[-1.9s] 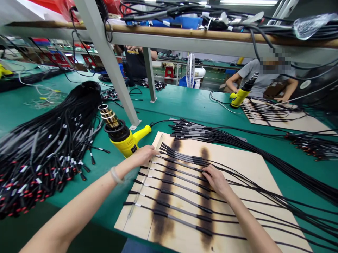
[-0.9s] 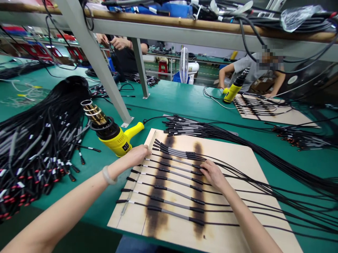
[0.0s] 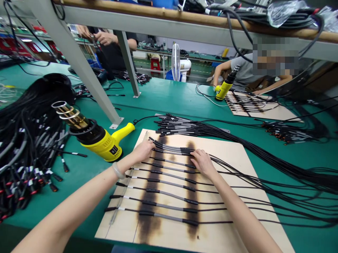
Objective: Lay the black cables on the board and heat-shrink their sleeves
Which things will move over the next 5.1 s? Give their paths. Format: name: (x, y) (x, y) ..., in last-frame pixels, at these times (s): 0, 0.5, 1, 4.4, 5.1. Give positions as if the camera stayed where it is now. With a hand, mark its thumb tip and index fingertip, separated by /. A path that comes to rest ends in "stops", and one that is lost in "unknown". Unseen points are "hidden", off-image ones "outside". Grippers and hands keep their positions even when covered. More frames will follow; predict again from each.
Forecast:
left hand: (151, 149)/(155, 150) (146, 150)/(150, 152) (137, 150)/(143, 151) unknown
right hand: (193, 159)/(191, 155) (196, 161)/(194, 162) (191, 161)/(189, 162) (195, 136)/(195, 135) (202, 139)/(200, 136)

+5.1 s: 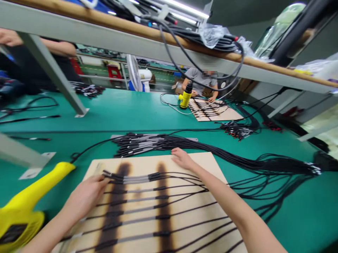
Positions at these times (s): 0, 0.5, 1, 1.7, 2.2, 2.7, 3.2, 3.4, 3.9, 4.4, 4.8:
black cable with grey sleeve: (136, 182) (136, 182) (140, 185) (140, 184) (138, 185) (137, 188) (137, 189) (138, 189) stops
right hand: (172, 159)/(170, 155) (169, 174)/(166, 172) (164, 183)/(163, 179) (162, 183)/(160, 183) (159, 185)/(160, 187) (156, 186)/(157, 188) (155, 185)/(156, 188) (159, 185)/(159, 187) (164, 180)/(163, 181) (163, 175)/(160, 171) (160, 177)/(160, 179)

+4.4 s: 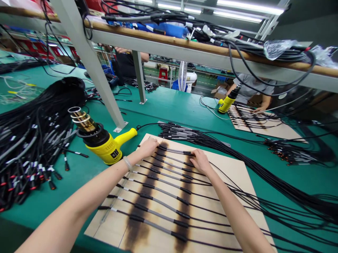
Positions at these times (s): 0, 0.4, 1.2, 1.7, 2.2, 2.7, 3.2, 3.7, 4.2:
left hand: (154, 148)/(157, 149) (152, 146)/(155, 148) (143, 142)/(146, 144) (142, 142)/(148, 139) (145, 147)/(148, 149) (153, 143)/(148, 146) (154, 143)/(156, 143) (153, 139)/(154, 143) (147, 138)/(150, 139)
right hand: (192, 159)/(190, 155) (190, 159)/(189, 161) (186, 159)/(185, 161) (185, 159)/(185, 161) (186, 159)/(186, 161) (190, 161)/(190, 162) (190, 156)/(189, 155) (190, 154)/(189, 155) (186, 152)/(185, 153)

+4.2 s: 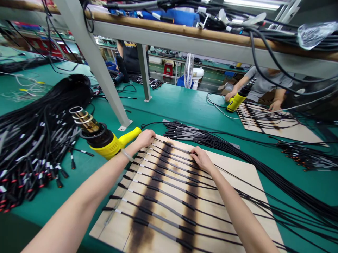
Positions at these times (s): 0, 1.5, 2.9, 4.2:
left hand: (152, 138)/(155, 139) (155, 139)/(156, 142) (146, 139)/(147, 136) (145, 139)/(148, 137)
right hand: (192, 154)/(191, 155) (195, 155)/(194, 156) (194, 155)/(195, 154) (185, 160)/(184, 159)

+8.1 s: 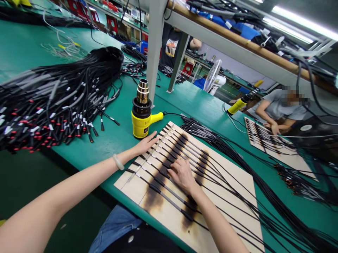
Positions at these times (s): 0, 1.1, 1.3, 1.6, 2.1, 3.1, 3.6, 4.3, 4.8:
yellow heat gun: (142, 118) (142, 118) (142, 118) (142, 118) (142, 118) (142, 118) (143, 114) (144, 98) (145, 96)
left hand: (159, 138)/(158, 132) (155, 146)/(155, 137) (155, 145)/(156, 137) (151, 148)/(153, 139) (153, 150)/(153, 140) (143, 130)/(130, 119) (151, 124)/(140, 116) (157, 108)/(145, 104) (157, 107)/(149, 104)
right hand: (170, 168)/(171, 169) (166, 176)/(167, 176) (166, 176)/(167, 176) (162, 183)/(164, 183) (161, 184)/(164, 186) (196, 150)/(195, 146) (194, 133)/(193, 133) (199, 134)/(197, 127) (200, 122)/(203, 121)

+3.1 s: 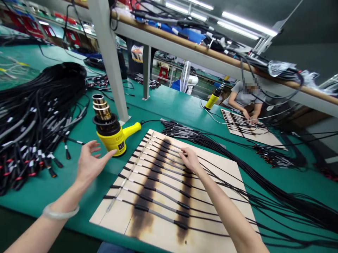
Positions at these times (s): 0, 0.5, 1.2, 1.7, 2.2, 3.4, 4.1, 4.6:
yellow heat gun: (111, 136) (114, 131) (111, 114) (111, 112) (113, 110) (183, 127) (203, 117) (195, 113)
left hand: (115, 149)/(99, 140) (126, 139)/(112, 133) (129, 122)/(115, 120) (129, 121)/(119, 119) (131, 118)/(118, 114) (151, 134)/(153, 113) (144, 138)/(144, 133) (143, 134)/(144, 130)
right hand: (180, 154)/(179, 150) (176, 137)/(175, 137) (182, 136)/(179, 130) (181, 124)/(184, 122) (180, 126)/(179, 126) (182, 135)/(178, 129) (183, 128)/(191, 122) (178, 124)/(185, 119)

